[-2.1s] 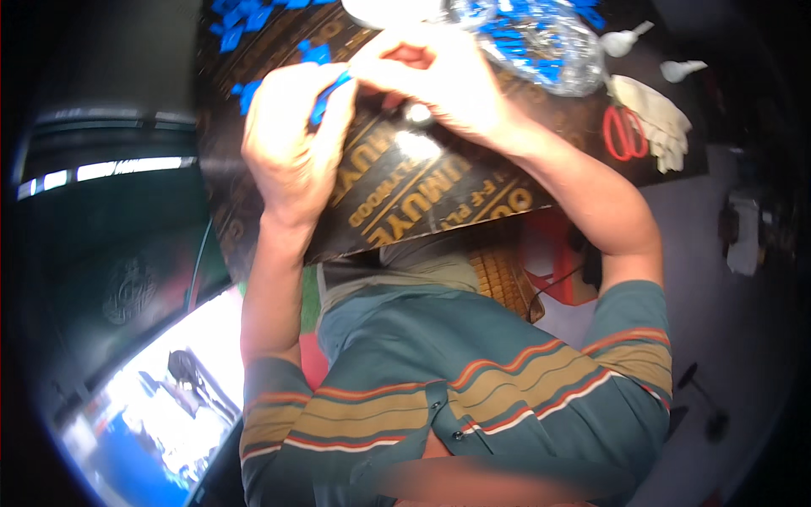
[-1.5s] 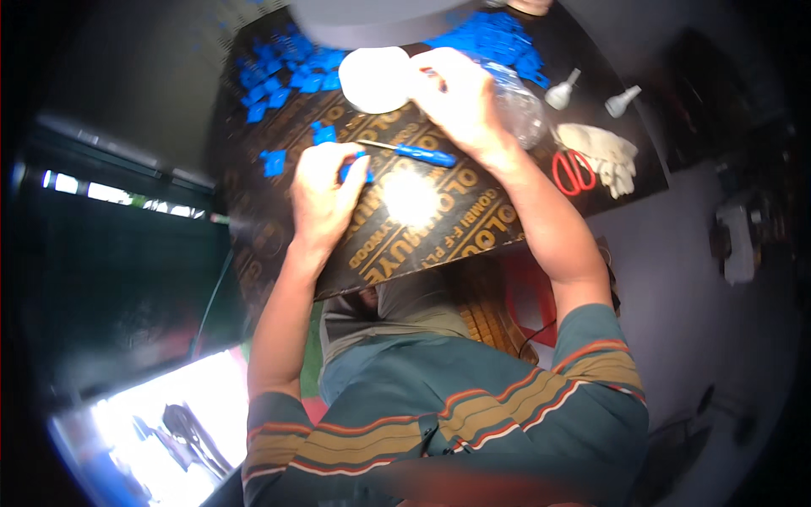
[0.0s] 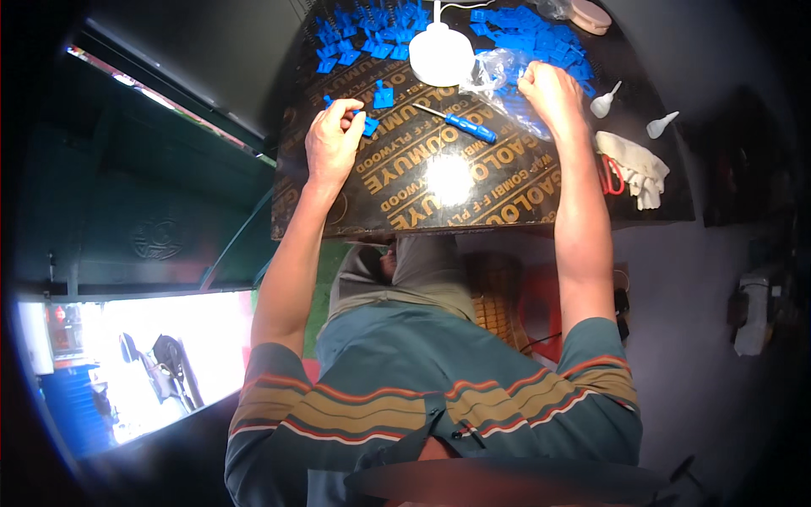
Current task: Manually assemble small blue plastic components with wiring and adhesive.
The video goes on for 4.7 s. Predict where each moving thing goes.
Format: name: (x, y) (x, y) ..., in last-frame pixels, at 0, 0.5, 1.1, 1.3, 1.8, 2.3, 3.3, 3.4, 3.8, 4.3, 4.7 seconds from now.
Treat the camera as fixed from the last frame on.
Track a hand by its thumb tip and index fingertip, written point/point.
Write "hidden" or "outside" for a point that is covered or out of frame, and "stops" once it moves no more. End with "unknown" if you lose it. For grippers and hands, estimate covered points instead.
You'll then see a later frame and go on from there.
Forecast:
blue plastic clip assembly: (367, 125) (371, 123) (369, 122) (370, 114) (397, 112) (374, 115) (396, 128) (395, 131) (356, 107) (362, 98) (353, 91)
left hand: (365, 116)/(360, 105) (370, 122)/(365, 114) (367, 119)/(363, 110) (362, 107)/(365, 102) (377, 112)/(387, 120) (367, 112)/(363, 111) (377, 120)/(392, 113) (377, 123)/(391, 115) (356, 102)/(351, 92) (382, 93)/(374, 76) (369, 88)/(365, 80)
right hand: (527, 78)/(535, 81) (526, 64)/(535, 68) (440, 94)/(441, 85) (420, 122)/(420, 104) (405, 131)/(404, 105) (410, 124)/(411, 105) (405, 128)/(409, 115) (406, 128)/(407, 118) (418, 117)/(421, 109) (414, 118)/(421, 118) (416, 120)/(423, 119)

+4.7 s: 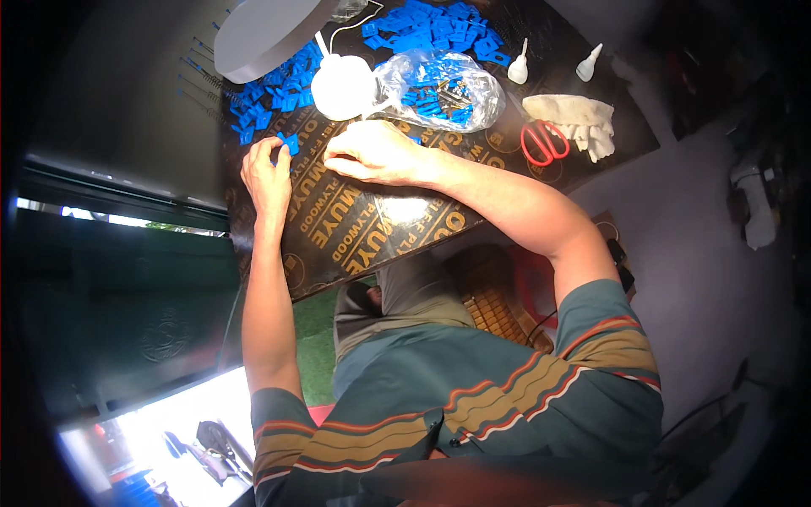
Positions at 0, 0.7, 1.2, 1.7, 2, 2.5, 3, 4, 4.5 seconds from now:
blue plastic clip assembly: (275, 155) (276, 173) stops
left hand: (287, 148)/(280, 141) (267, 147)/(256, 134) (480, 445)/(470, 434) (440, 457)/(427, 446) (380, 495)/(355, 484) (445, 370)/(469, 356) (497, 451)/(491, 445) (413, 145)/(415, 126) (392, 131)/(386, 115)
right hand: (332, 167)/(340, 162) (341, 118)/(333, 106) (350, 111)/(348, 104) (342, 121)/(334, 109) (333, 116)/(315, 95) (342, 114)/(337, 100) (343, 113)/(333, 82) (434, 50)/(442, 42) (422, 27)/(425, 31)

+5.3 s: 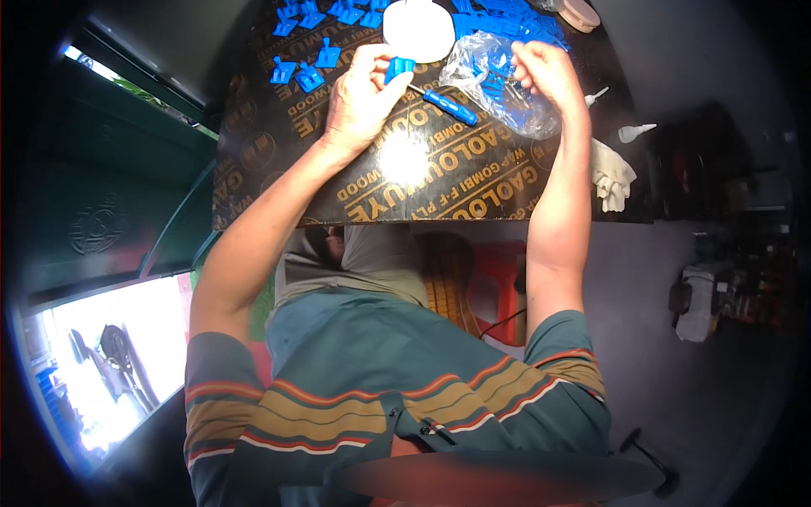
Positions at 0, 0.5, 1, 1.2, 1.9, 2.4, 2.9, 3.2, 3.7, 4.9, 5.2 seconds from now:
blue plastic square plate: (399, 70) (394, 74) (397, 77) (402, 78) (404, 75) (401, 72) (398, 68) (400, 68) (401, 78) (414, 80) (411, 89)
left hand: (409, 78)/(396, 54) (402, 82)/(397, 62) (403, 86)/(401, 64) (405, 90)/(403, 64) (392, 74)/(404, 58) (381, 66)/(408, 55) (379, 63)/(408, 59) (379, 64)/(406, 57) (388, 74)/(402, 63) (413, 76)/(411, 69) (405, 78)/(413, 74)
right hand: (514, 44)/(515, 60) (521, 74)/(525, 73) (521, 80)/(521, 75) (518, 83)/(521, 78) (514, 76)/(527, 78) (516, 80)/(523, 80) (531, 57)/(532, 50) (535, 45)/(539, 35) (499, 82)/(503, 80) (541, 53)/(545, 51) (490, 42)/(491, 34)

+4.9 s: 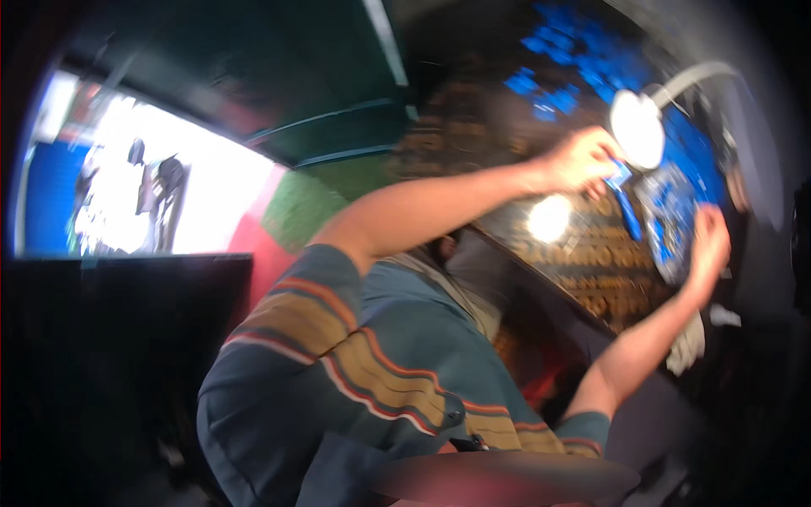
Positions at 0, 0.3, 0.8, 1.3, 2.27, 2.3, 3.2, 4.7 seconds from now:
left hand: (619, 172)/(620, 164) (616, 171)/(618, 169) (607, 170)/(614, 162) (612, 176)/(615, 166) (613, 166)/(621, 162) stops
right hand: (704, 214)/(706, 212) (682, 187)/(685, 179) (629, 178)/(630, 166) (622, 178)/(621, 168) (624, 174)/(623, 170) (623, 175)/(621, 170) (612, 177)/(622, 160) (614, 181)/(628, 161)

